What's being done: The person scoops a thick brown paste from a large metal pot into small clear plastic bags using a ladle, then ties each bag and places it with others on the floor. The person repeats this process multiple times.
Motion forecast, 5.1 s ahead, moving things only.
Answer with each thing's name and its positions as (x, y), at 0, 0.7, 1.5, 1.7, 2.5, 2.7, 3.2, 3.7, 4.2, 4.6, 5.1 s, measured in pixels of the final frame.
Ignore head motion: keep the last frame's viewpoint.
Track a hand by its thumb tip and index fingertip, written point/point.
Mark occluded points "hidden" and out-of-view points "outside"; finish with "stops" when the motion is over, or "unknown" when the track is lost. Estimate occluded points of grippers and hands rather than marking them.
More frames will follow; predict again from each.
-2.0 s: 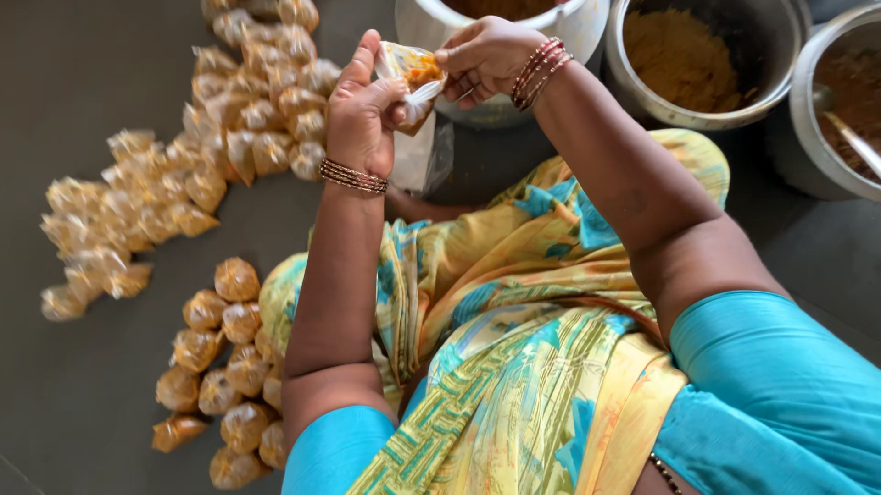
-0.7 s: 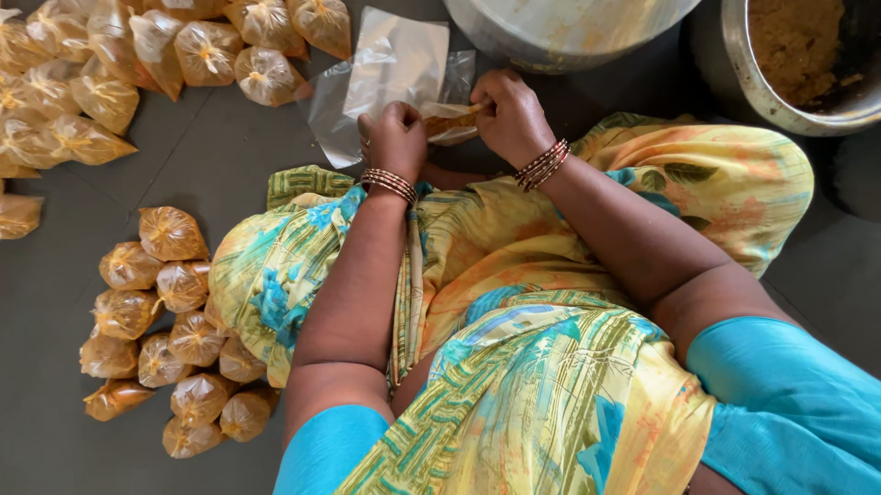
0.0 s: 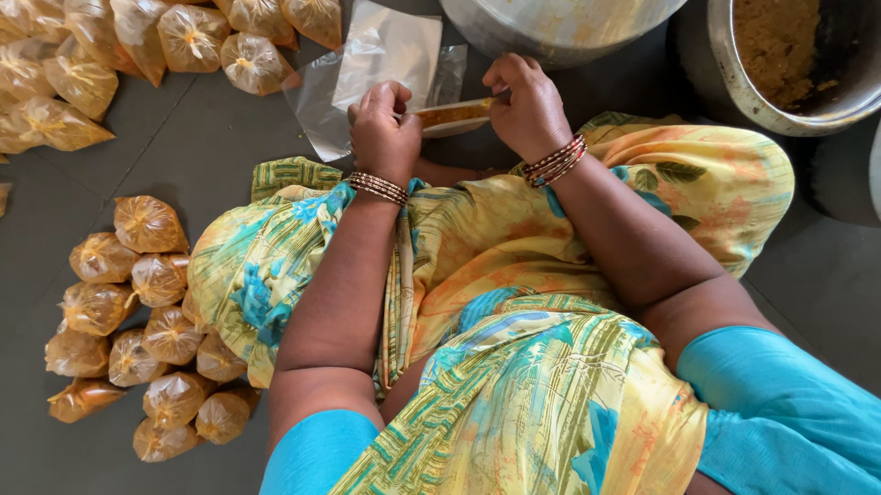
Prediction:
small clear plastic bag of brown paste: (452, 117) (453, 116) (444, 124) (441, 123) (448, 104) (443, 131) (443, 135) (443, 139) (440, 77) (442, 137) (447, 124)
left hand: (409, 113)/(407, 98) (417, 125)/(421, 89) (415, 126)/(421, 120) (411, 125)/(421, 115) (415, 68)/(420, 89) (404, 89)/(410, 115) outside (420, 83)/(409, 99) (403, 68)/(405, 80) (418, 89)/(411, 106) (426, 98)/(421, 107)
right hand: (503, 96)/(492, 79) (488, 112)/(478, 81) (474, 109)/(475, 106) (476, 107)/(477, 100) (489, 85)/(511, 74) (500, 115)/(532, 111) outside (484, 93)/(492, 88) (509, 75)/(521, 70) (472, 109)/(488, 103) (462, 91)/(471, 88)

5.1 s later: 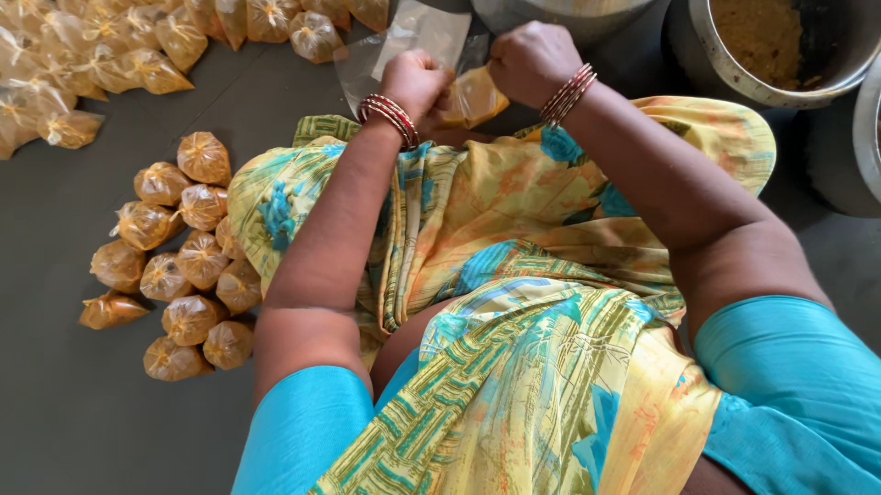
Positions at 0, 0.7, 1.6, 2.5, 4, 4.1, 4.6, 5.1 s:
small clear plastic bag of brown paste: (471, 98) (460, 130) (458, 112) (468, 105) (451, 128) (450, 117) (435, 99) (457, 146)
left hand: (453, 69)/(447, 78) (437, 109)/(437, 113) (444, 100)/(447, 78) (463, 106)/(463, 94) (429, 104)/(423, 112) (435, 91)/(433, 106) (434, 84)/(434, 92) (451, 123)/(454, 125)
right hand: (489, 65)/(498, 63) (476, 128)/(491, 128) (480, 100)/(482, 98) (461, 130)/(460, 87) (488, 125)/(489, 122) (480, 132)/(479, 126) (450, 144)/(448, 138) (472, 123)/(468, 114)

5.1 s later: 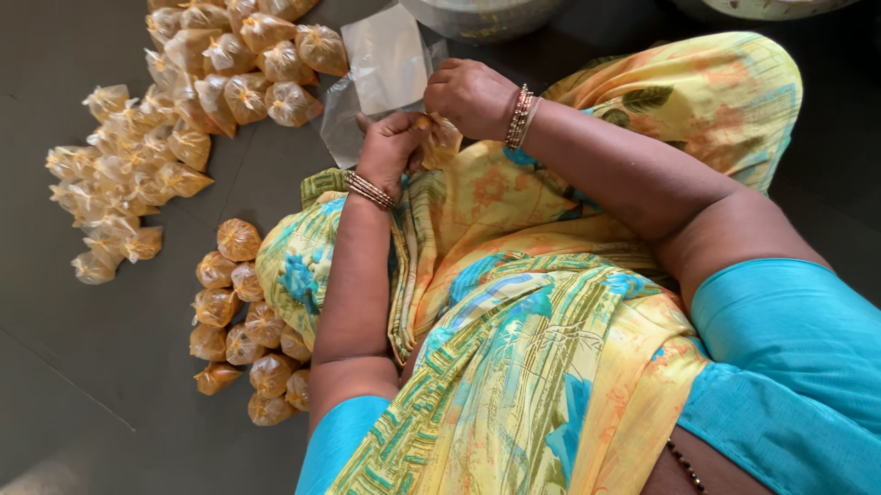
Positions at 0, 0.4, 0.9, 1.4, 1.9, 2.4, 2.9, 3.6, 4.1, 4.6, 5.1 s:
small clear plastic bag of brown paste: (439, 142) (432, 115) (453, 107) (469, 146) (431, 142) (436, 137) (435, 132) (438, 118) (425, 137) (445, 144) (433, 172)
left hand: (426, 122)/(432, 121) (422, 90)/(425, 88) (427, 101)/(429, 86) (436, 133)/(443, 110) (408, 123)/(417, 127) (425, 122)/(432, 121) (421, 117)/(422, 116) (426, 111)/(424, 114) (415, 101)/(425, 114) (430, 132)/(432, 129) (420, 157)/(414, 150)
right hand: (443, 115)/(434, 109) (442, 85)/(435, 78) (441, 82)/(439, 72) (451, 121)/(440, 120) (442, 118)/(437, 111) (446, 131)/(447, 113) (438, 122)/(445, 116) (445, 133)/(446, 117) (432, 140)/(437, 132) (433, 121)/(440, 115) (427, 149)/(419, 138)

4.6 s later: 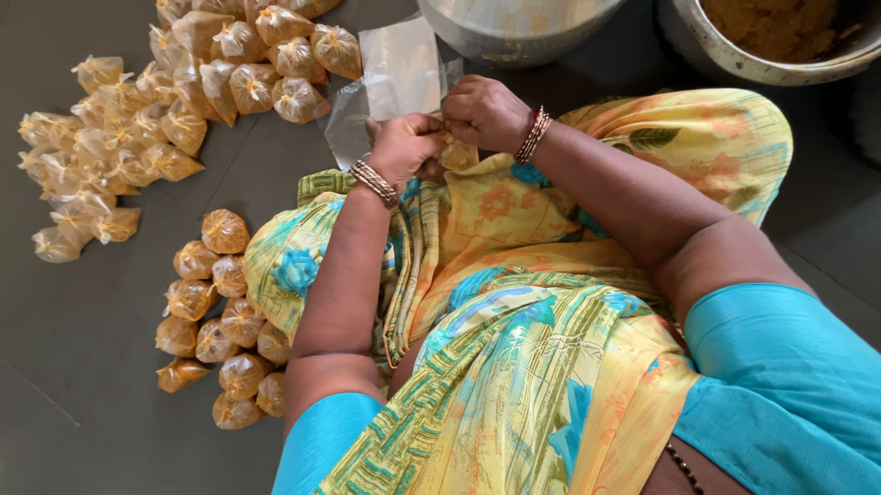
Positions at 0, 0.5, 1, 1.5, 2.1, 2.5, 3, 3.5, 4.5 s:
small clear plastic bag of brown paste: (458, 151) (445, 174) (450, 187) (450, 191) (427, 183) (424, 175) (421, 178) hidden hidden
left hand: (446, 138)/(448, 135) (436, 159)/(431, 150) (430, 184)/(425, 182) (428, 184)/(424, 173) (414, 177)/(416, 179) (417, 169)/(413, 175) (418, 173)/(419, 184) (425, 182)/(428, 182) (431, 184)/(426, 176)
right hand: (451, 127)/(458, 122) (442, 152)/(436, 140) (435, 175)/(429, 175) (435, 180)/(434, 184) (438, 174)/(436, 175) (435, 182)/(433, 164) (432, 197)/(432, 181) (429, 195)/(427, 178) (442, 200)/(441, 189)

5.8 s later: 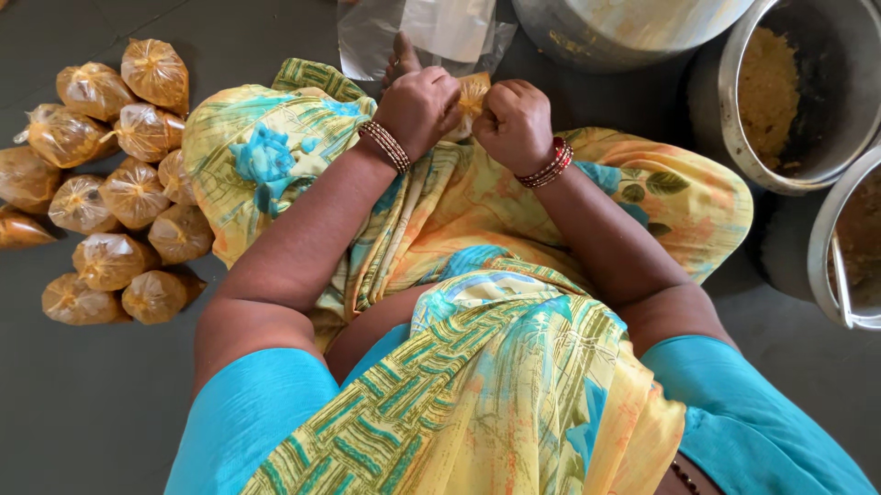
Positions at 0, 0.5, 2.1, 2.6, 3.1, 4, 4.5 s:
small clear plastic bag of brown paste: (469, 103) (501, 119) hidden hidden hidden hidden hidden
left hand: (457, 107)/(453, 93) (487, 94)/(484, 93) unknown
right hand: (488, 111)/(495, 113) (506, 114)/(523, 119) (589, 100)/(594, 93) (603, 122)/(607, 116) (591, 110)/(595, 103) (580, 101)/(585, 93) (578, 102)/(582, 94)

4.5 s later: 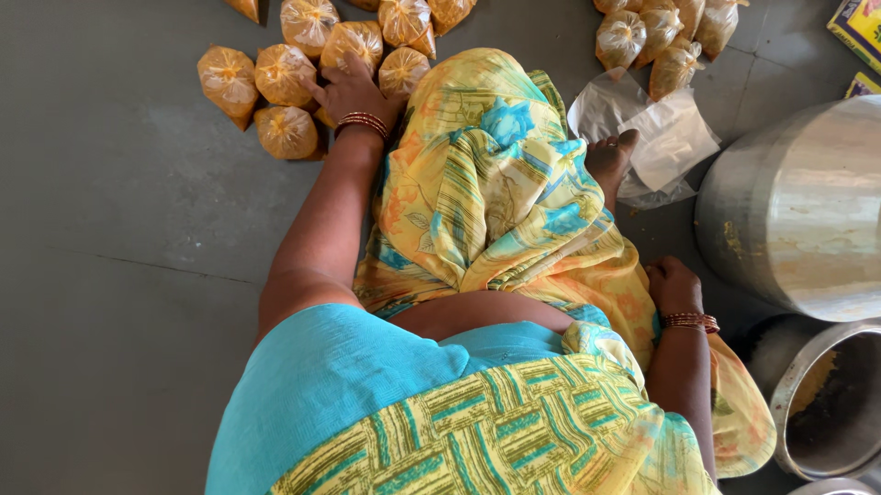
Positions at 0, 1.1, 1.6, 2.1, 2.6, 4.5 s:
left hand: (410, 88)/(344, 47) (463, 9)/outside (444, 8)/outside unknown

